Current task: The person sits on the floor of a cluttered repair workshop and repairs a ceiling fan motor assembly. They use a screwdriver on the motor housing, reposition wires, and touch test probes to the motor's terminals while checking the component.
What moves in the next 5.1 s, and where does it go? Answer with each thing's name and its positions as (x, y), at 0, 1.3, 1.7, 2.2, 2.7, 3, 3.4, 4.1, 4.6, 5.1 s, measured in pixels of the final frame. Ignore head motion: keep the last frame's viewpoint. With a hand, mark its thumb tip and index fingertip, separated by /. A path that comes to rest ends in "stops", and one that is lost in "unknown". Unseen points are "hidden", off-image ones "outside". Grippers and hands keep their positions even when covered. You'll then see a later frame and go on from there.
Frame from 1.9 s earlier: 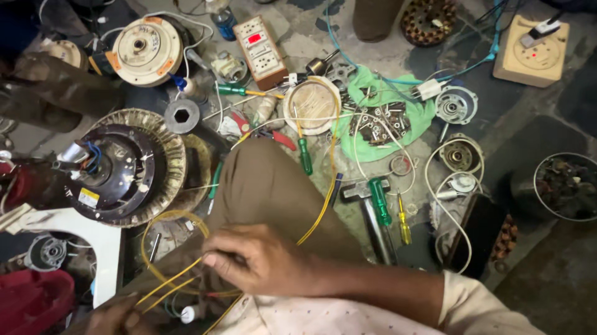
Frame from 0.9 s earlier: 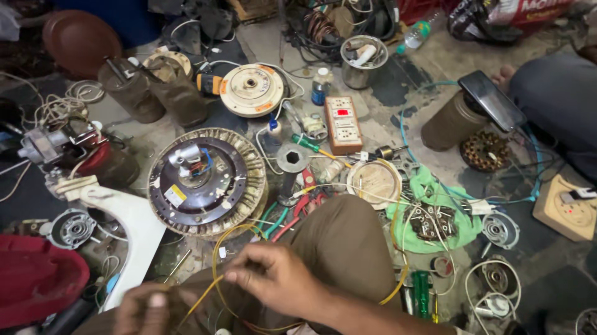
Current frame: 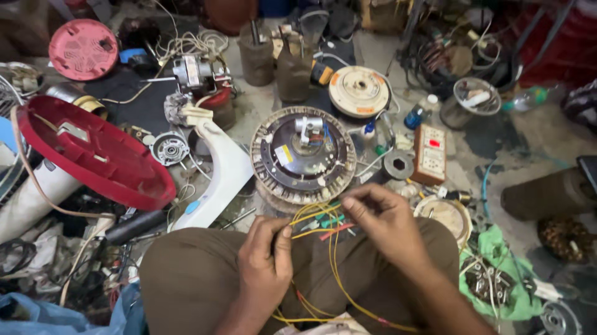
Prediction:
yellow test wire with plug: (322, 208) (302, 207) (299, 215) (290, 230) (293, 231) (294, 230) (300, 221) (313, 201) (319, 201) (321, 200)
green-handled screwdriver with yellow-sleeved shaft: (413, 231) (413, 231) (413, 231) (413, 231) (413, 231) (413, 231) (432, 224) (462, 212) (357, 220) (339, 147)
left hand: (286, 227)/(286, 223) (264, 244)/(264, 237) (166, 218)/(154, 221) (149, 223)/(152, 232) (160, 231)/(157, 228) (165, 228)/(161, 230) (186, 212)/(178, 206) (227, 180)/(221, 178) (226, 163)/(224, 162) (230, 170)/(230, 167)
right hand: (348, 203)/(344, 199) (300, 230)/(299, 219) (430, 180)/(441, 171) (457, 182)/(465, 173) (435, 174)/(443, 169) (426, 171)/(432, 166) (410, 228)/(418, 232) (456, 217)/(460, 213) (369, 224)/(357, 222) (339, 146)/(346, 141)

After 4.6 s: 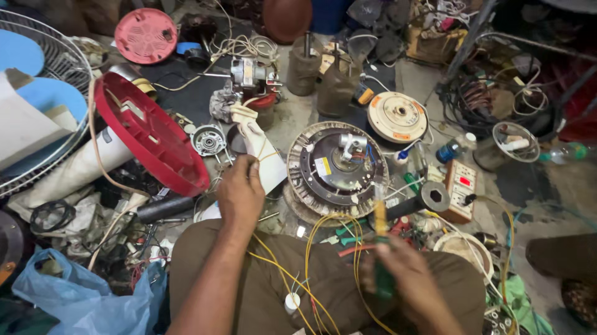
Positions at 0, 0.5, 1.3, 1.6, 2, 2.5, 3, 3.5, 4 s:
yellow test wire with plug: (338, 217) (340, 217) (341, 218) (338, 218) (335, 216) (332, 218) (335, 217) (358, 248) (358, 264)
green-handled screwdriver with yellow-sleeved shaft: (382, 244) (384, 171) (396, 155) (376, 219) (363, 199) (365, 181) (367, 174) (390, 187) (423, 203)
dark round ceiling fan motor with yellow label: (342, 165) (342, 165) (342, 165) (342, 165) (342, 165) (342, 165) (341, 161) (362, 165) (387, 195)
left hand: (255, 164)/(253, 162) (257, 171)/(257, 168) (261, 173)/(259, 167) (261, 175)/(260, 169) (260, 173)/(258, 169) (275, 175)/(270, 174) (303, 178)/(302, 169) (327, 177)/(323, 174) (362, 188)/(350, 188)
right hand: (384, 249)/(371, 245) (367, 167)/(374, 163) (383, 155)/(386, 158) (374, 223)/(378, 216) (364, 201)/(361, 199) (369, 179)/(355, 183) (371, 168)/(362, 182) (395, 182)/(382, 197) (424, 190)/(406, 206)

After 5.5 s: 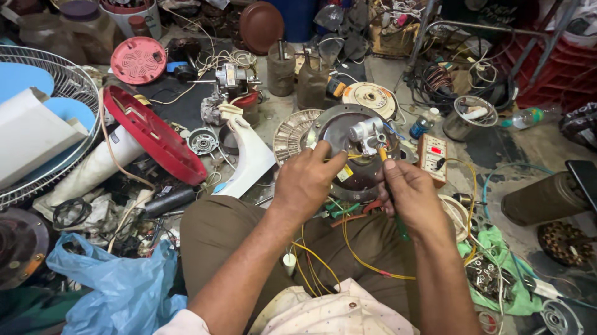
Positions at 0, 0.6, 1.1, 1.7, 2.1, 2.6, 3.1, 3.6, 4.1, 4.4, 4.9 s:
yellow test wire with plug: (345, 233) (345, 230) (345, 233) (345, 231) (344, 230) (345, 232) (345, 231) (344, 235) (349, 231) (343, 231) (324, 206)
green-handled screwdriver with yellow-sleeved shaft: (386, 167) (372, 172) (374, 175) (364, 176) (362, 175) (361, 177) (359, 179) (359, 182) (340, 168) (329, 160) (312, 299)
dark round ceiling fan motor with yellow label: (353, 152) (340, 162) (346, 164) (338, 167) (338, 168) (337, 170) (337, 171) (333, 177) (318, 166) (306, 162) (300, 166)
left hand: (328, 170)/(342, 156) (328, 173)/(332, 167) (330, 173)/(333, 168) (321, 174)/(325, 166) (320, 174)/(325, 165) (321, 173)/(323, 167) (327, 179)/(325, 171) (292, 172)/(295, 165) (272, 149)/(278, 151) (261, 152)/(268, 153) (250, 152)/(256, 154)
right hand: (388, 162)/(379, 180) (373, 169)/(366, 187) (373, 171)/(367, 188) (364, 172)/(358, 190) (363, 172)/(358, 190) (362, 174)/(356, 192) (359, 175)/(354, 193) (359, 180)/(354, 197) (341, 167)/(338, 184) (330, 161)/(328, 177) (372, 239)/(378, 228)

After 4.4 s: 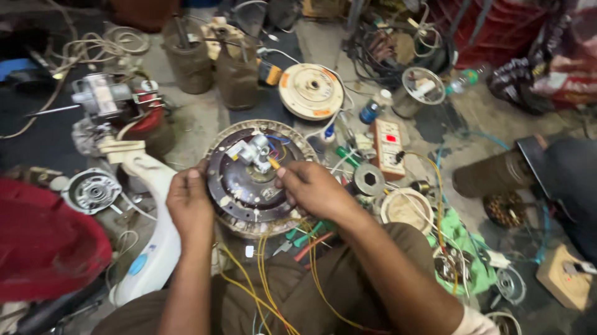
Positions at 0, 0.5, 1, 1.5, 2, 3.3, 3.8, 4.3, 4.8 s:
yellow test wire with plug: (312, 247) (286, 222) (288, 222) (291, 225) (291, 222) (295, 215) stops
green-handled screwdriver with yellow-sleeved shaft: (282, 173) outside hidden hidden hidden (282, 327) (285, 322) outside outside
dark round ceiling fan motor with yellow label: (254, 177) (246, 177) (259, 176) (265, 179) (264, 176) (264, 158) (265, 159) (266, 165) (292, 165)
left hand: (193, 172)/(203, 170) (178, 176)/(188, 175) (186, 178)/(198, 175) (190, 182)/(202, 178) (193, 178)/(206, 174) (272, 152)/(246, 122) (267, 154)/(249, 124) (232, 157)/(213, 141) (248, 145)/(245, 134)
right hand: (283, 174)/(283, 190) (345, 255)/(348, 238) (392, 151)/(401, 155) (399, 155)/(412, 159) (415, 146)/(423, 157) (286, 334)/(284, 318) (283, 323)/(285, 307) (293, 182)/(272, 144) (300, 170)/(286, 133)

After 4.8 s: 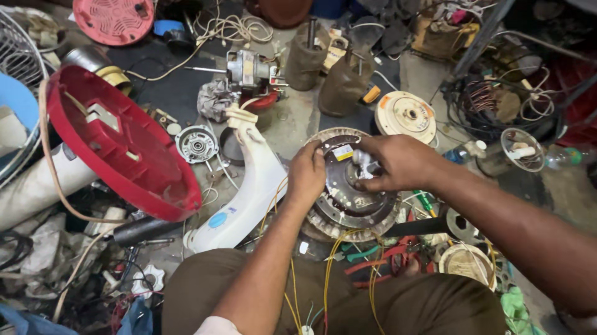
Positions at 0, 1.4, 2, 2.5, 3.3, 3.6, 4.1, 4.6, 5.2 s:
dark round ceiling fan motor with yellow label: (354, 181) (358, 176) (340, 164) (296, 145) (324, 167) (328, 169) (331, 175) (333, 178) (334, 179)
left hand: (318, 150)/(318, 139) (327, 166)/(312, 156) (310, 171)/(283, 159) (245, 152)/(251, 155) (302, 184)/(298, 160) (335, 175)/(322, 132) (328, 178)/(333, 148) (336, 184)/(360, 164) (342, 188)/(360, 173)
right hand: (365, 189)/(361, 150) (384, 167)/(350, 155) outside/(493, 244) outside (459, 324)/(471, 334) (443, 323)/(456, 329) outside outside (373, 197)/(379, 178)

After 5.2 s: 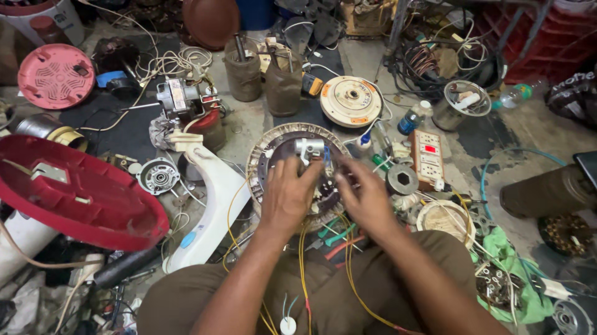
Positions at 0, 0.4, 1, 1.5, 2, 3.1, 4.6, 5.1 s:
dark round ceiling fan motor with yellow label: (300, 172) (302, 175) (303, 177) (313, 174) (318, 165) (305, 173) (286, 159) (272, 159)
left hand: (310, 179)/(322, 160) (312, 189)/(318, 174) (306, 187)/(311, 201) (330, 182)/(323, 184) (336, 173)/(343, 190) (306, 180)/(300, 159) (273, 161)/(272, 130) (264, 154)/(258, 129)
right hand: (341, 178)/(343, 159) (329, 186)/(329, 179) (324, 192)/(327, 184) (339, 195)/(338, 183) (343, 187)/(344, 179) (343, 190)/(346, 168) outside outside

